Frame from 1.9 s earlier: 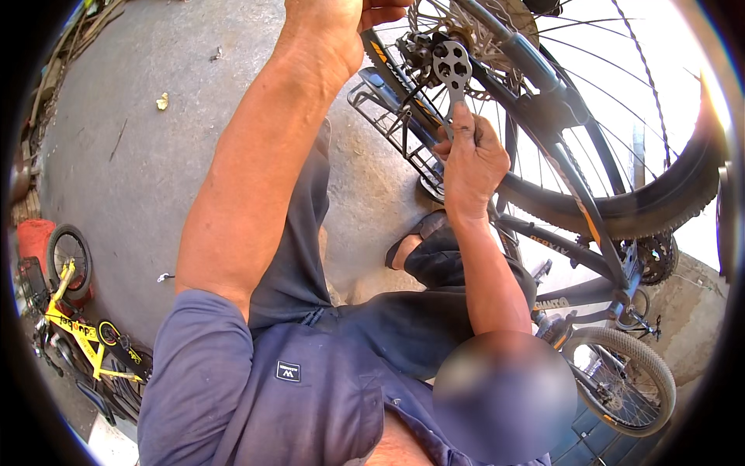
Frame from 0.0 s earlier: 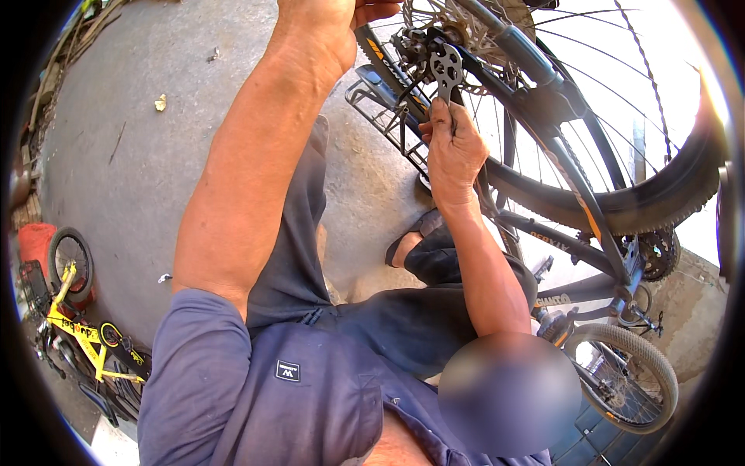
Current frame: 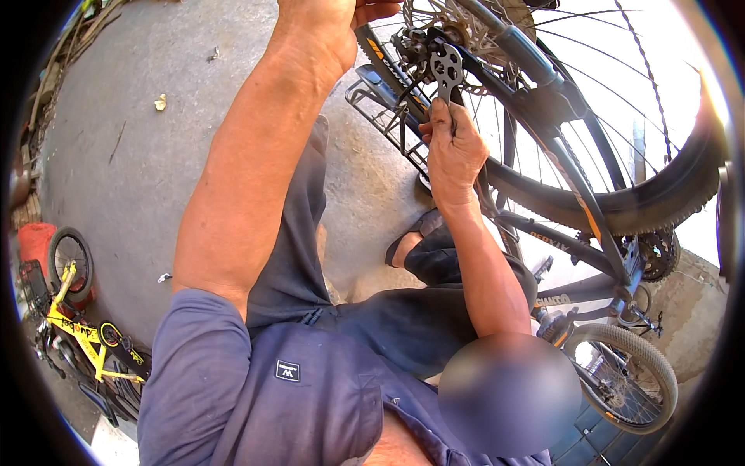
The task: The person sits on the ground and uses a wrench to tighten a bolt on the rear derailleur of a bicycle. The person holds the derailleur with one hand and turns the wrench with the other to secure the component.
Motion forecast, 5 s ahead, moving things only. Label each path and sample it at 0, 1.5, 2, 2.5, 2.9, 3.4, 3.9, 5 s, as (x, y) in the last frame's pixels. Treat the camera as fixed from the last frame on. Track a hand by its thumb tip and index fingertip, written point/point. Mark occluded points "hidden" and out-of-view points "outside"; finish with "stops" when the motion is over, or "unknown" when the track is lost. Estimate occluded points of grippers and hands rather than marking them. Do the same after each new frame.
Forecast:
flat metal multi-hole wrench: (445, 92) (465, 91) (457, 92) (451, 90) (460, 85) (491, 81) (478, 88) (462, 85)
right hand: (436, 104)/(435, 105) (470, 109)/(479, 104) (458, 108)/(463, 105) (448, 103)/(452, 104) (461, 106)/(469, 109) (494, 91)/(507, 90) (486, 105)/(496, 104) (466, 102)/(475, 103)

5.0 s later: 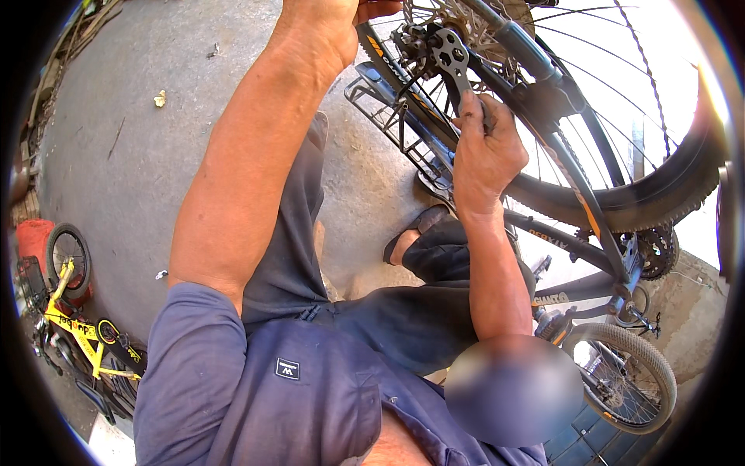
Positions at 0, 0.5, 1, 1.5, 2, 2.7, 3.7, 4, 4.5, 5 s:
flat metal multi-hole wrench: (461, 82) (475, 69) (482, 87) (463, 86) (461, 85) (465, 74) (475, 73) (485, 85) (456, 88) (447, 84)
left hand: outside outside outside outside outside (477, 67)/(475, 102) (471, 50)/(474, 89) (485, 64)/(483, 105) (465, 95)/(449, 115) (450, 90)/(428, 97)
right hand: (465, 99)/(474, 99) (480, 70)/(496, 64) (488, 99)/(500, 94) (467, 102)/(476, 96) (464, 97)/(474, 94) (476, 88)/(483, 81) (478, 99)/(492, 85) (490, 114)/(504, 101) (457, 128)/(463, 116) (439, 120)/(443, 107)

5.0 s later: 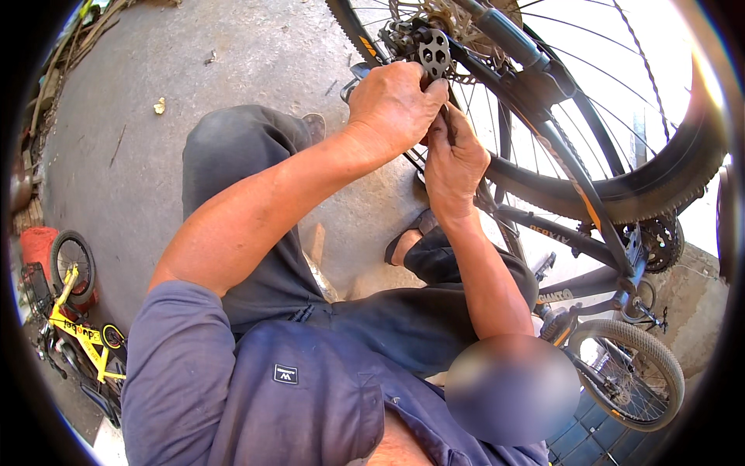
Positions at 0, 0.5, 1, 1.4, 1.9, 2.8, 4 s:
flat metal multi-hole wrench: (438, 79) (445, 80) (446, 86) (447, 85) (446, 82) (447, 82) (453, 83)
left hand: (441, 85)/(419, 94) (448, 87)/(428, 93) (449, 93)/(430, 100) (453, 92)/(436, 99) (452, 91)/(436, 96) (456, 91)/(438, 99) (460, 92)/(446, 107)
right hand: (432, 116)/(435, 103) (445, 119)/(448, 101) (447, 125)/(449, 107) (448, 121)/(452, 105) (450, 120)/(453, 102) (452, 119)/(455, 102) (455, 121)/(460, 105)

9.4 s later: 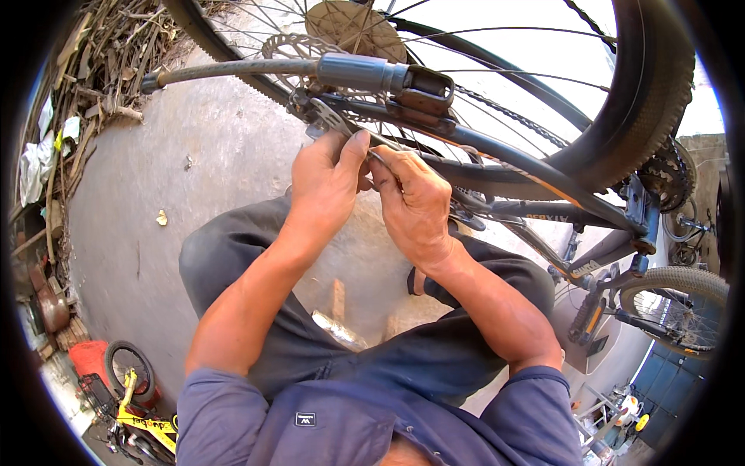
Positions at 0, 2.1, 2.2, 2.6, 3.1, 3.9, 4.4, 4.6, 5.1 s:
flat metal multi-hole wrench: (350, 135) (369, 166) (369, 166) (372, 161) (360, 149) (359, 139) (373, 135) (373, 136) (365, 129)
left hand: (368, 126)/(372, 152) (365, 146)/(367, 161) (365, 146)/(367, 162) (368, 146)/(370, 163) (373, 146)/(373, 169) (374, 140)/(374, 164) (383, 138)/(384, 159) (383, 140)/(383, 160) (374, 132)/(377, 155)
right hand: (379, 167)/(378, 150) (381, 186)/(376, 162) (382, 186)/(377, 162) (382, 179)/(381, 156) (385, 179)/(383, 158) (384, 174)/(381, 154) (394, 168)/(392, 149) (396, 169)/(393, 148) (392, 164)/(384, 142)

